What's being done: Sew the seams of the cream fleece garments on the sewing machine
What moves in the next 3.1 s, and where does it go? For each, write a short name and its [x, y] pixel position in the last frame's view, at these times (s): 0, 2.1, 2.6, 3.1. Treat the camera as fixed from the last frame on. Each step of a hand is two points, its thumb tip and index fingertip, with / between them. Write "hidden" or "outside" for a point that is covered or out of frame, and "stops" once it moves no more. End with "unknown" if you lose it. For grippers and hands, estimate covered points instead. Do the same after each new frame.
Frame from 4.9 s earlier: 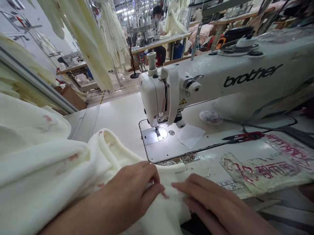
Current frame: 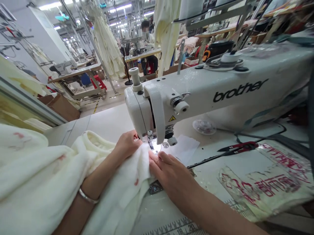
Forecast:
cream fleece garment with pink prints: [69, 173] outside stops

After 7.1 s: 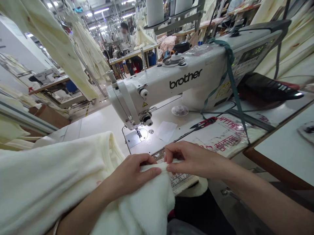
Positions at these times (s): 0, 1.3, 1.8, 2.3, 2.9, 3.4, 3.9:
cream fleece garment with pink prints: [83, 176] [76, 177] [77, 175] [74, 175] [74, 176] [76, 176] [82, 172]
left hand: [161, 169]/[158, 172] [137, 137]/[134, 142] [136, 136]/[133, 140] [134, 134]/[134, 136] [134, 134]/[135, 137] [134, 134]/[135, 135] [129, 131]/[131, 132]

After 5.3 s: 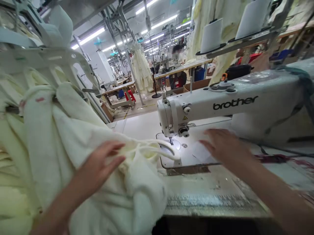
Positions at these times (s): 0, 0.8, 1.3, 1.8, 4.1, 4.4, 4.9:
cream fleece garment with pink prints: [118, 170] [128, 138] [128, 138] [128, 138] hidden hidden hidden
cream fleece garment with pink prints: hidden [2, 212] outside outside [133, 164] [130, 173] [123, 165]

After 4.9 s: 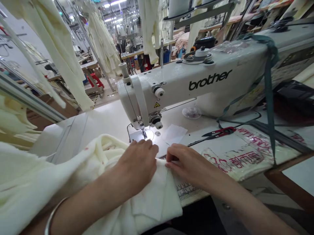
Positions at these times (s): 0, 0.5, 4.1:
cream fleece garment with pink prints: [88, 176] [99, 173] [86, 161]
left hand: [149, 159]/[151, 157] [161, 165]/[158, 163] [139, 133]/[139, 136]
right hand: [172, 162]/[172, 165] [170, 161]/[172, 162] [156, 137]/[149, 132]

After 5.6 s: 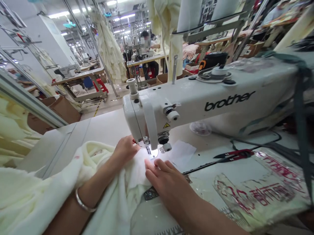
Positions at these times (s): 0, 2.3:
right hand: [157, 179]/[149, 176] [173, 220]/[159, 206]

